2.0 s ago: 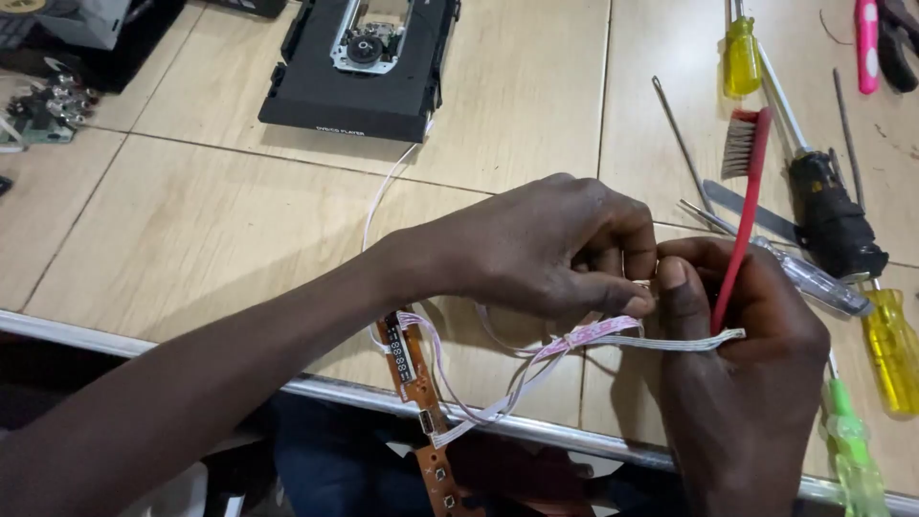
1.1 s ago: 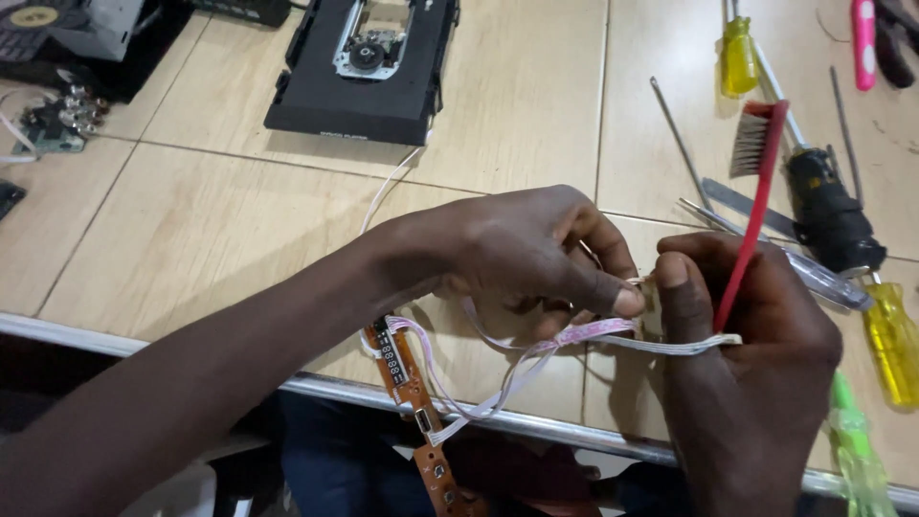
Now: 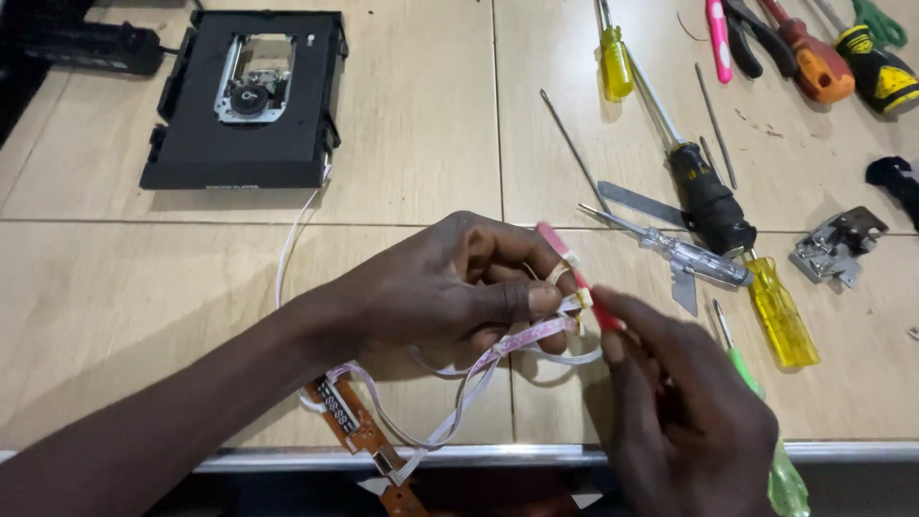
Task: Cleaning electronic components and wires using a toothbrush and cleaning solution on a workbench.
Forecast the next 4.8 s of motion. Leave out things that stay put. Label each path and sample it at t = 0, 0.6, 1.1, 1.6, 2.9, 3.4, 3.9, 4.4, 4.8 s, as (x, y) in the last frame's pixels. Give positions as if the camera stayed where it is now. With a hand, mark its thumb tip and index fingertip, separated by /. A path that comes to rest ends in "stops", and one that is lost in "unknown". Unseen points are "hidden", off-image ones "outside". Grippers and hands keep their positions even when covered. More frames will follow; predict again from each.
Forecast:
red toothbrush: (600, 313) (632, 355) (679, 295) (683, 341) (693, 346) (671, 397) (666, 395) (673, 332) (556, 316)
circuit board with ribbon cables: (376, 452) (388, 445) (392, 445) (396, 451) (377, 436) (373, 438) (368, 440) stops
left hand: (563, 299)/(583, 315) (550, 274)/(562, 283) (546, 314)/(572, 296) (558, 334)/(574, 309) (554, 302)/(559, 285) (546, 310)/(554, 296) (544, 310)/(550, 289) (543, 325)/(543, 307) (534, 327)/(536, 310)
right hand: (614, 337)/(605, 290) (662, 421)/(637, 361) (700, 331)/(705, 288) (715, 399)/(706, 353) (714, 409)/(717, 350) (708, 476)/(694, 400) (757, 390)/(738, 345) (706, 377)/(707, 340) (626, 376)/(574, 323)

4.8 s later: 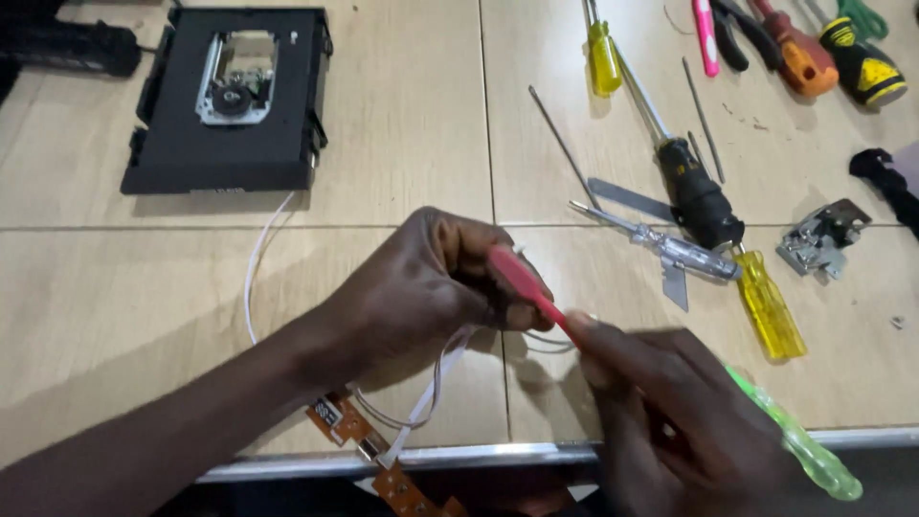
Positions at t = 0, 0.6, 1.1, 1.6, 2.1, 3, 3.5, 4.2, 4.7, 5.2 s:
red toothbrush: (557, 316) (775, 390) (735, 14) (765, 13) (686, 207) (800, 55) outside (519, 32) (614, 343) (584, 284)
circuit board with ribbon cables: (368, 445) (378, 443) (358, 451) (357, 451) (359, 444) (350, 449) (349, 446) (344, 445) (345, 446) (367, 448)
green screwdriver: (790, 431) (735, 379) (694, 58) (653, 78) stops
clear tester screwdriver: (672, 248) (672, 248) (672, 248) (672, 248) (646, 212) (537, 57) stops
long yellow screwdriver: (761, 284) (761, 284) (761, 284) (761, 284) (761, 284) (761, 284) (840, 296) (484, 75) stops
left hand: (537, 327)/(538, 311) (546, 322)/(540, 304) (544, 322)/(552, 303) (549, 327)/(547, 307) (547, 321)/(551, 303) (542, 324)/(539, 308) (541, 326)/(545, 304) (530, 323)/(529, 306) (521, 305)/(554, 296) (517, 296)/(559, 277)
right hand: (627, 374)/(575, 322) (738, 416)/(764, 377) (703, 52)/(733, 68) (712, 67)/(760, 72) (677, 263)/(675, 209) (738, 145)/(762, 130) (828, 346)/(864, 328) (495, 82)/(533, 77) (695, 327)/(662, 282) (634, 304)/(601, 275)

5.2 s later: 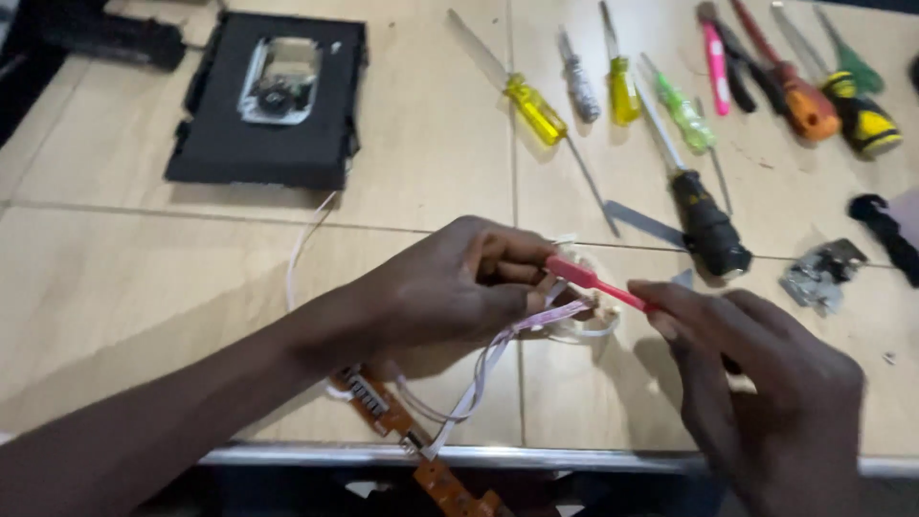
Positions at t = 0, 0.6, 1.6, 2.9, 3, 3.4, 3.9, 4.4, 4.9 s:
red toothbrush: (620, 294) (583, 339) (596, 341) (683, 291) (702, 286) (668, 198) (648, 208) (584, 264) (592, 242)
circuit board with ribbon cables: (409, 438) (442, 451) (459, 433) (456, 431) (457, 432) (456, 436) (438, 449) (402, 446) (403, 448)
left hand: (562, 301)/(594, 288) (560, 250)/(565, 298) (538, 337)/(572, 219) (531, 331)/(584, 222) (528, 330)/(581, 238) (537, 334)/(600, 273) (584, 283)/(591, 298) (579, 297)/(556, 312) (564, 284)/(570, 303)
right hand: (669, 316)/(637, 287) (626, 369)/(595, 351) (644, 387)/(611, 356) (719, 330)/(701, 298) (737, 323)/(724, 295) (614, 263)/(606, 209) (603, 270)/(593, 259) (582, 294)/(601, 289) (580, 276)/(605, 295)

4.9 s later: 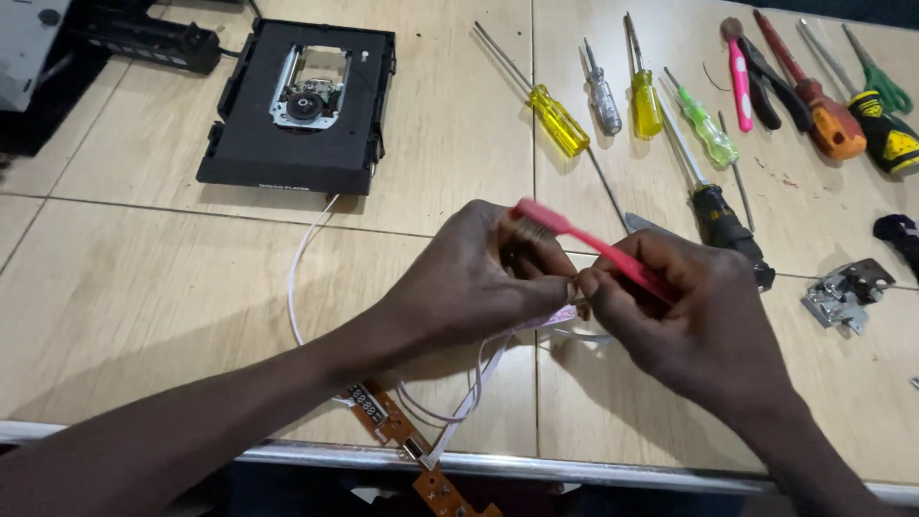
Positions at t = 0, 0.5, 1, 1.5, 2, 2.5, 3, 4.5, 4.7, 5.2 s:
red toothbrush: (603, 250) (578, 250) (605, 250) (616, 220) (646, 300) (647, 292) (617, 310) (593, 335) (593, 340) (588, 354)
left hand: (575, 289)/(581, 309) (559, 293)/(549, 287) (571, 308)/(576, 300) (556, 307)/(574, 293) (554, 301)/(589, 284) (546, 300)/(576, 273) (546, 299)/(583, 290) (570, 277)/(568, 279) (571, 301)/(572, 276) (567, 269)/(562, 278)
right hand: (590, 283)/(615, 303) (572, 280)/(594, 295) (588, 268)/(606, 289) (620, 258)/(619, 250) (670, 319)/(661, 306) (671, 304)/(665, 300) (635, 328)/(634, 323) (605, 348)/(603, 333) (606, 354)/(602, 333) (610, 369)/(601, 351)

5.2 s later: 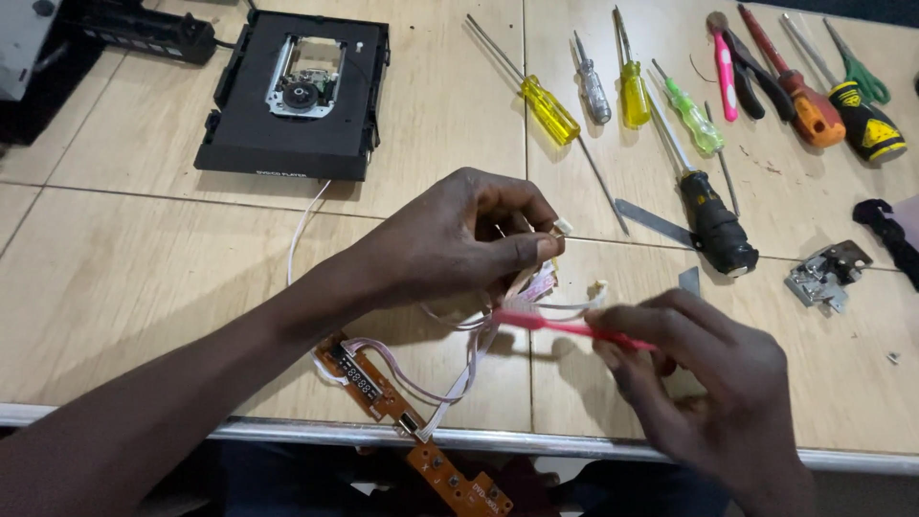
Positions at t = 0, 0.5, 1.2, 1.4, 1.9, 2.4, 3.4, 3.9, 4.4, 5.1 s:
red toothbrush: (582, 329) (587, 340) (559, 313) (658, 239) (627, 293) (653, 324) (652, 315) (625, 355) (556, 320) (532, 322)
circuit board with ribbon cables: (406, 421) (407, 421) (415, 427) (419, 428) (415, 426) (419, 433) (456, 444) (479, 443) (490, 424) (556, 353)
left hand: (561, 245)/(556, 257) (547, 232)/(539, 245) (537, 227)/(525, 244) (537, 225)/(522, 248) (539, 223)/(524, 241) (528, 137)/(512, 181) (452, 297)/(469, 279) (453, 297)/(450, 272) (412, 322)/(396, 307) (457, 375)/(486, 299)
right hand: (603, 343)/(594, 326) (639, 337)/(613, 323) (590, 307)/(578, 298) (702, 243)/(679, 229) (665, 293)/(651, 285) (641, 338)/(622, 317) (646, 318)/(639, 309) (656, 374)/(619, 340) (526, 378)/(544, 323) (557, 330)/(543, 303)

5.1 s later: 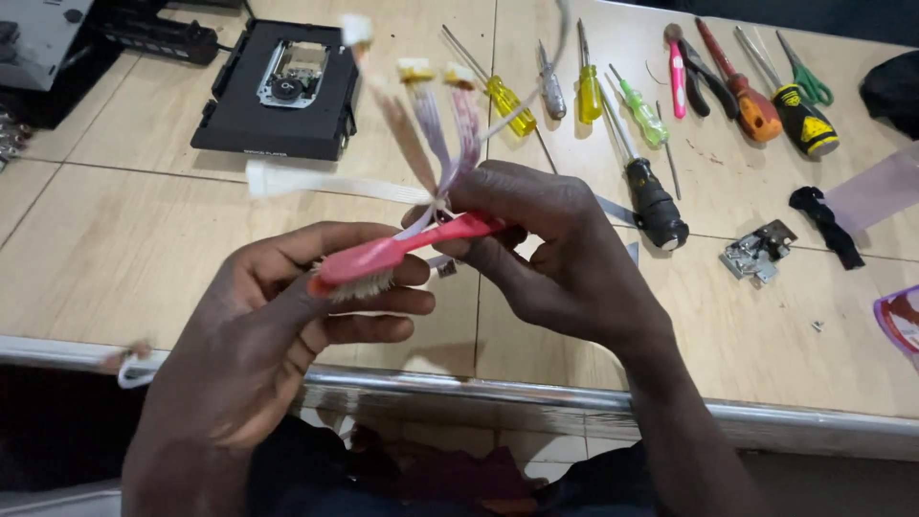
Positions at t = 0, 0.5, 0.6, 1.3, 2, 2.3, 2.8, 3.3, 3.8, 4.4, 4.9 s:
red toothbrush: (424, 238) (462, 194) (441, 209) (472, 185) (435, 265) (447, 229) (435, 258) (441, 236) (443, 168) (482, 136) (475, 172)
circuit board with ribbon cables: (445, 266) (471, 256) (462, 268) (423, 262) (390, 247) (394, 249) (416, 262) (434, 265) (435, 282) (437, 329) (472, 333)
left hand: (358, 274)/(406, 237) (358, 262)/(412, 224) (367, 266)/(418, 232) (344, 257)/(375, 203) (337, 270)/(378, 193) (333, 266)/(385, 197) (352, 279)/(386, 209) (349, 276)/(381, 202) (357, 283)/(395, 206) (386, 213)/(425, 179) (405, 199)/(418, 194)
right hand: (438, 240)/(438, 228) (463, 207)/(455, 200) (468, 215)/(452, 203) (509, 223)/(496, 210) (464, 294)/(437, 261) (474, 255)/(456, 230) (462, 281)/(444, 253) (470, 269)/(449, 239) (429, 217)/(450, 177) (471, 205)/(451, 217) (459, 235)/(430, 247)

